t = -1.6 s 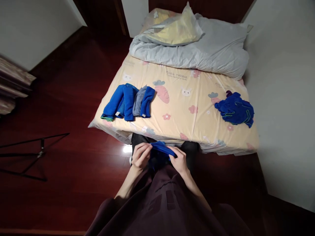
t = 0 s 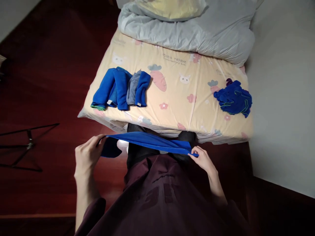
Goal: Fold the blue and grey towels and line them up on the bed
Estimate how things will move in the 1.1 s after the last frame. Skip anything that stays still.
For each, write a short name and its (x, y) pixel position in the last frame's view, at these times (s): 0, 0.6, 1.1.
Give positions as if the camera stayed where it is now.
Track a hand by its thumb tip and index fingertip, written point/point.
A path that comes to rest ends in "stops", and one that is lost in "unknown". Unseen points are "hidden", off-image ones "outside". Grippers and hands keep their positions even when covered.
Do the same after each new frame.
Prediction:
blue towel: (147, 142) (149, 145) (159, 137)
left hand: (105, 137)/(105, 136) (91, 152)/(97, 147) (88, 133)/(92, 131)
right hand: (190, 153)/(192, 155) (206, 158)/(211, 162) (232, 142)/(234, 143)

